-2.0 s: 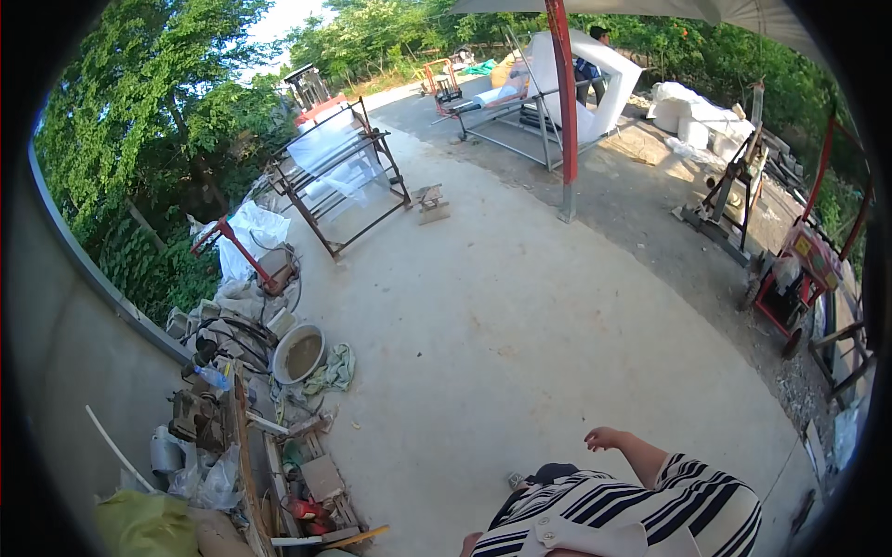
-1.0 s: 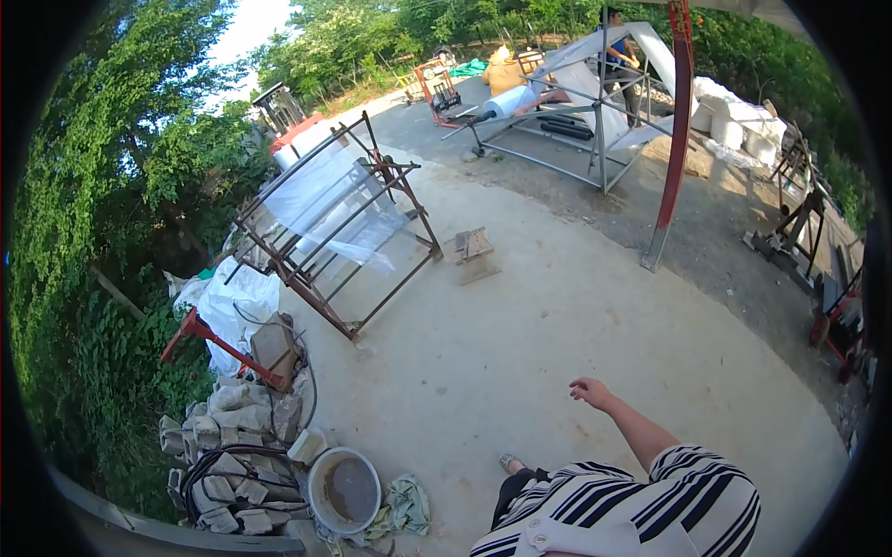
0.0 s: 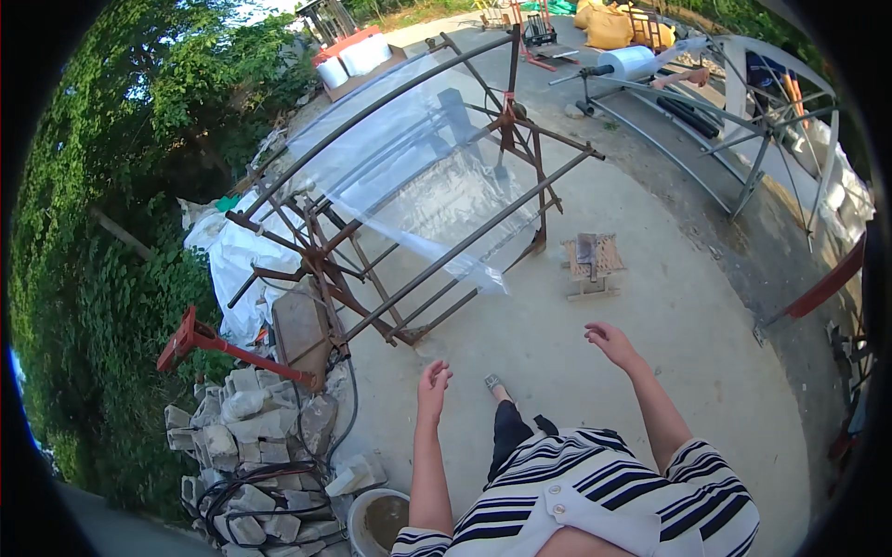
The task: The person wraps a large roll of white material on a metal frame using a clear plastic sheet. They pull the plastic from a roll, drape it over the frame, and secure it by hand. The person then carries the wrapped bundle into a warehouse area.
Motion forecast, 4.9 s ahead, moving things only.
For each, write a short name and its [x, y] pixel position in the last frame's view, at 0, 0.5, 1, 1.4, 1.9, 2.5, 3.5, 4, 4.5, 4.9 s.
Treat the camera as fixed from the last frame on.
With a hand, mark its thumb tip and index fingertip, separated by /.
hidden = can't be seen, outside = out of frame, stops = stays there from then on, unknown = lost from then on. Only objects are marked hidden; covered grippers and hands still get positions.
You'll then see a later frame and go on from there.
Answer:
clear plastic sheet: [411, 167] [393, 176] [400, 167] [364, 155] [383, 147] [409, 154] [379, 181] [390, 207] [388, 206] [391, 170]
left hand: [444, 372]/[441, 362] [375, 239]/[364, 247] [384, 214]/[385, 213] [306, 138]/[308, 126] [313, 177]/[315, 158] [344, 213]/[307, 217] [335, 243]/[337, 240] [345, 311]/[348, 312] [339, 325]/[332, 326] [308, 193]/[299, 177]
right hand: [592, 338]/[587, 331] [508, 242]/[504, 239] [448, 107]/[442, 102] [427, 79]/[444, 87] [429, 86]/[431, 92] [451, 66]/[449, 68] [478, 108]/[451, 131] [510, 199]/[514, 205] [517, 207]/[528, 216] [520, 190]/[529, 196]

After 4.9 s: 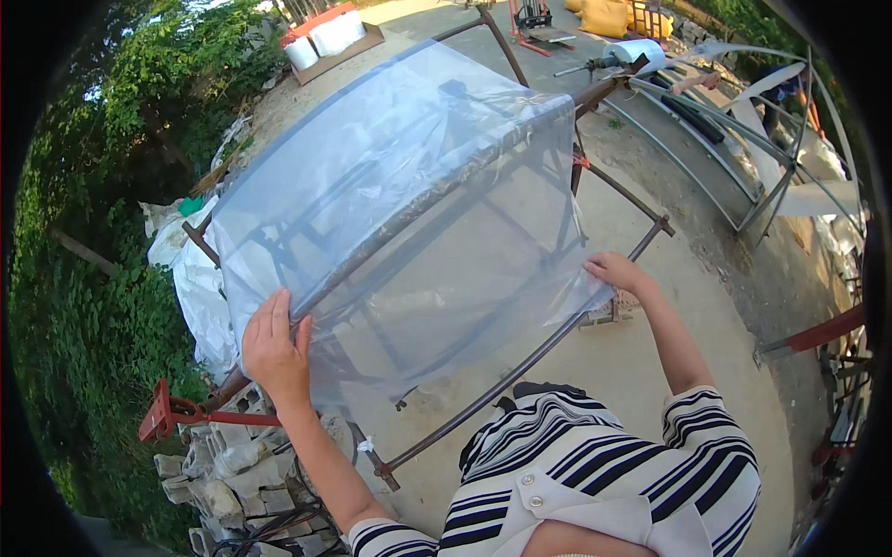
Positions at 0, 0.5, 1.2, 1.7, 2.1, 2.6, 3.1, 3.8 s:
rusty metal winding frame with crank: [432, 244] [432, 244] [432, 244] [432, 244] [432, 244] [430, 256] [442, 270] [412, 279]
clear plastic sheet: [411, 230] [392, 216] [380, 211] [380, 241] [380, 241] [380, 241] [380, 241] [355, 173]
metal spring clamp: [634, 67] [624, 82] [436, 288] [465, 350] [465, 350] hidden hidden hidden
left hand: [299, 316]/[279, 293] [308, 320]/[283, 304] [342, 343]/[315, 328] [409, 451]/[411, 440] [376, 529]/[375, 522] [311, 500]/[311, 493] [260, 424]/[262, 417] [241, 331]/[245, 328]
right hand: [586, 267]/[592, 271] [630, 77]/[623, 103] [468, 300]/[476, 333] [461, 389]/[452, 401] [344, 454]/[355, 454] [345, 401]/[346, 400] [324, 367]/[326, 367] [285, 340]/[284, 343]

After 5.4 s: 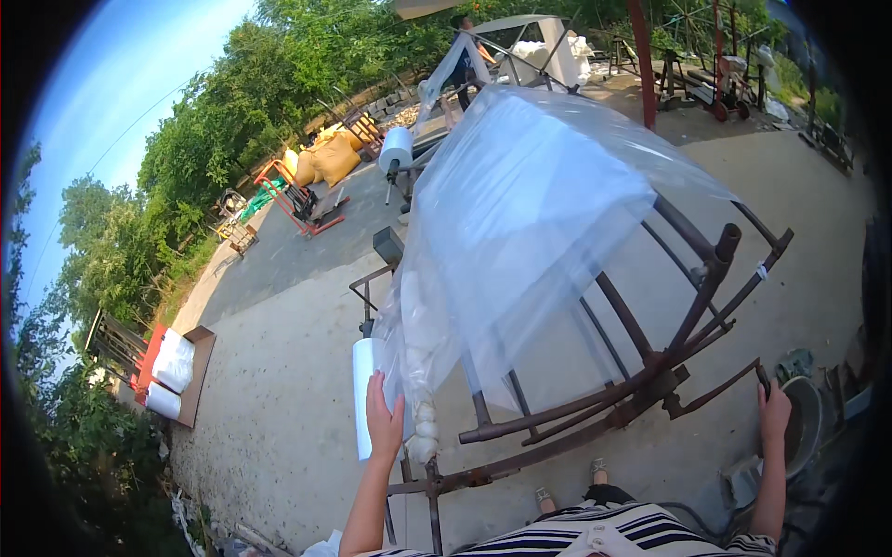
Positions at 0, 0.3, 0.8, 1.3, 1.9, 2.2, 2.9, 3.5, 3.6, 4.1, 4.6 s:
rusty metal winding frame with crank: [585, 299] [572, 310] [591, 300] [573, 323] [577, 298] [586, 288] [585, 280] [580, 302] [590, 289] [587, 290] [595, 303]
clear plastic sheet: [537, 216] [530, 213] [535, 204] [524, 215] [536, 195] [531, 202] [531, 191] [541, 203] [545, 192] [539, 206] [540, 205]
left hand: [396, 393]/[376, 372] [437, 525]/[420, 522] [447, 520]/[443, 518] [453, 523]/[454, 524] [442, 525]/[442, 525] [451, 521]/[452, 520] [447, 526]/[448, 523] [455, 523]/[456, 521] [455, 524]/[455, 523] [444, 524]/[445, 522] [452, 525]/[454, 523]
right hand: [761, 387]/[768, 393] [721, 405]/[726, 413] [630, 468]/[637, 470] [689, 470]/[701, 471] [679, 436]/[690, 439] [606, 495]/[614, 500] [719, 419]/[729, 414] [691, 480]/[698, 482] [746, 437]/[755, 434] [669, 457]/[677, 455] [709, 471]/[714, 471]

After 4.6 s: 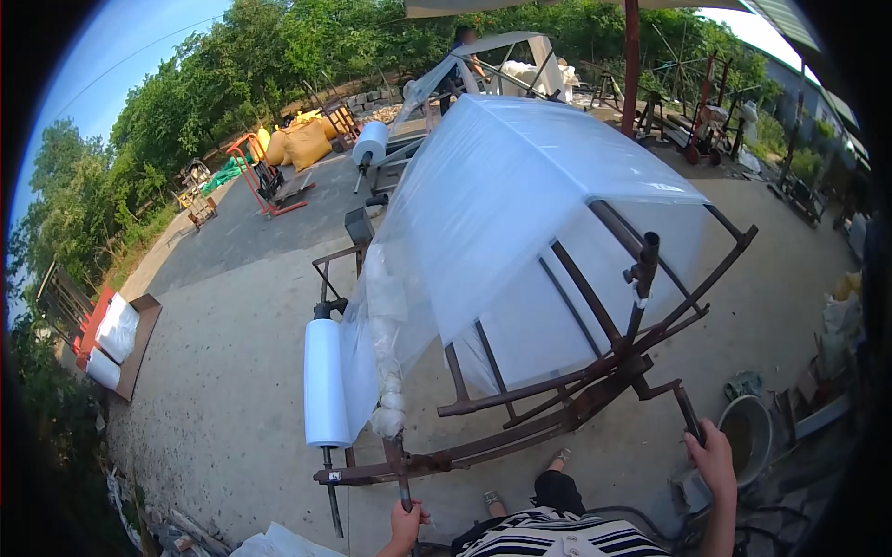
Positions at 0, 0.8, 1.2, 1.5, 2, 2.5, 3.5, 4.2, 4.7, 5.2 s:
rusty metal winding frame with crank: [578, 278] [566, 281] [578, 272] [563, 282] [563, 286] [560, 285] [559, 278] [564, 278] [556, 282] [555, 286]
clear plastic sheet: [530, 195] [521, 192] [537, 178] [520, 195] [510, 201] [519, 202] [520, 194] [517, 193] [519, 192] [509, 183]
left hand: [417, 506]/[418, 505] [414, 504]/[415, 503] [414, 507]/[415, 505] [409, 505]/[411, 504] [415, 503]/[416, 502] [412, 504]/[414, 502] [412, 503]/[413, 502] [417, 503]/[418, 503] [401, 498]/[388, 488] unknown
right hand: [686, 438]/[690, 439] [576, 487]/[585, 490] [723, 397]/[731, 395] [682, 416]/[693, 407] [608, 479]/[617, 484] [695, 407]/[703, 402] [701, 405]/[713, 393] [696, 430]/[700, 422] [643, 443]/[651, 433] [660, 450]/[669, 450]

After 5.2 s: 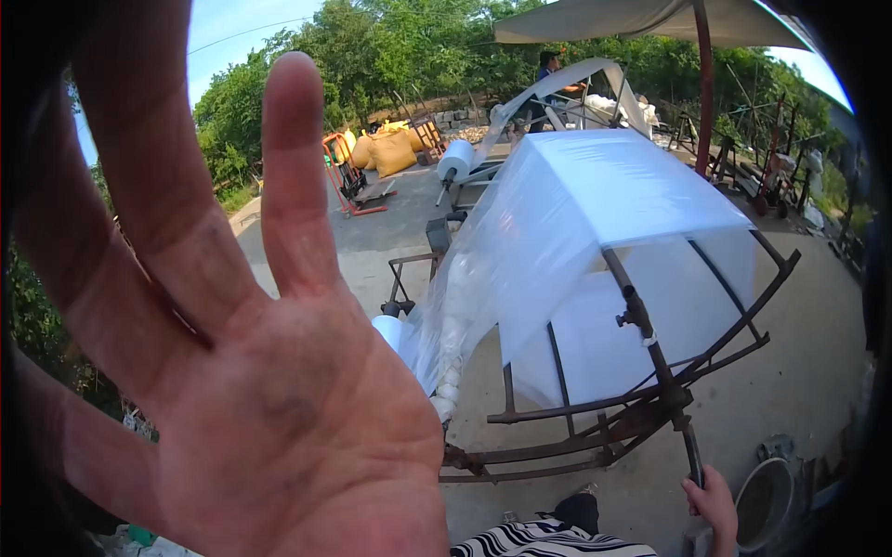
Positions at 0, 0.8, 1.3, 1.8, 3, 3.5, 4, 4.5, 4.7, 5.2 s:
rusty metal winding frame with crank: [627, 306] [635, 301] [656, 313] [630, 311] [642, 319] [632, 303] [634, 316] [636, 306] [626, 303] [637, 309]
clear plastic sheet: [599, 209] [605, 211] [633, 208] [598, 225] [606, 231] [582, 235] [590, 233] [595, 226] [579, 231] [574, 244]
left hand: [510, 478]/[276, 123] [694, 530]/[711, 523] outside [437, 477]/[436, 478] [446, 469]/[421, 451] [508, 321]/[502, 323] [499, 380]/[488, 344] [482, 374]/[463, 348] [483, 369]/[464, 341] [508, 340]/[499, 310]
right hand: [691, 479]/[699, 482] [602, 511]/[603, 517] [762, 445]/[771, 434] [648, 496]/[655, 496] [650, 496]/[655, 501] [717, 475]/[723, 479] [737, 459]/[743, 462] [608, 506]/[610, 516] [660, 495]/[657, 511] [771, 433]/[777, 434]

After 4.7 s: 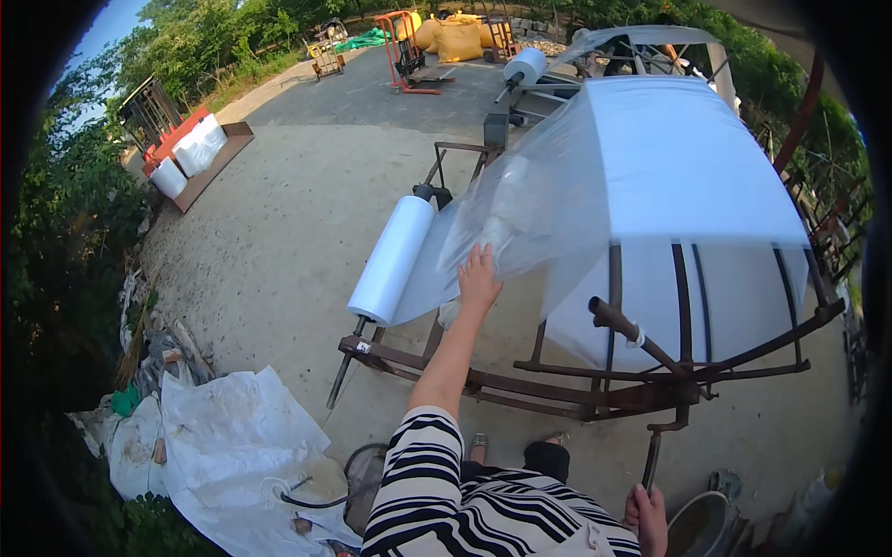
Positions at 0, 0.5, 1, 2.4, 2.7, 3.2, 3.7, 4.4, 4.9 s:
clear plastic sheet: [655, 174] [637, 184] [670, 176] [673, 177] [662, 183] [672, 185] [665, 181] [681, 183] [667, 176]
left hand: [499, 283]/[487, 246] [539, 261]/[540, 225] [492, 262]/[489, 241] [457, 378]/[434, 343] [448, 384]/[426, 356] [442, 385]/[425, 359] stops
right hand: [640, 487]/[630, 500] [739, 465]/[742, 469] [599, 463]/[596, 473] [601, 463]/[603, 472] [598, 479]/[600, 489] [729, 475]/[740, 475] [581, 467]/[582, 477] [720, 476]/[729, 477] [569, 475]/[571, 483]

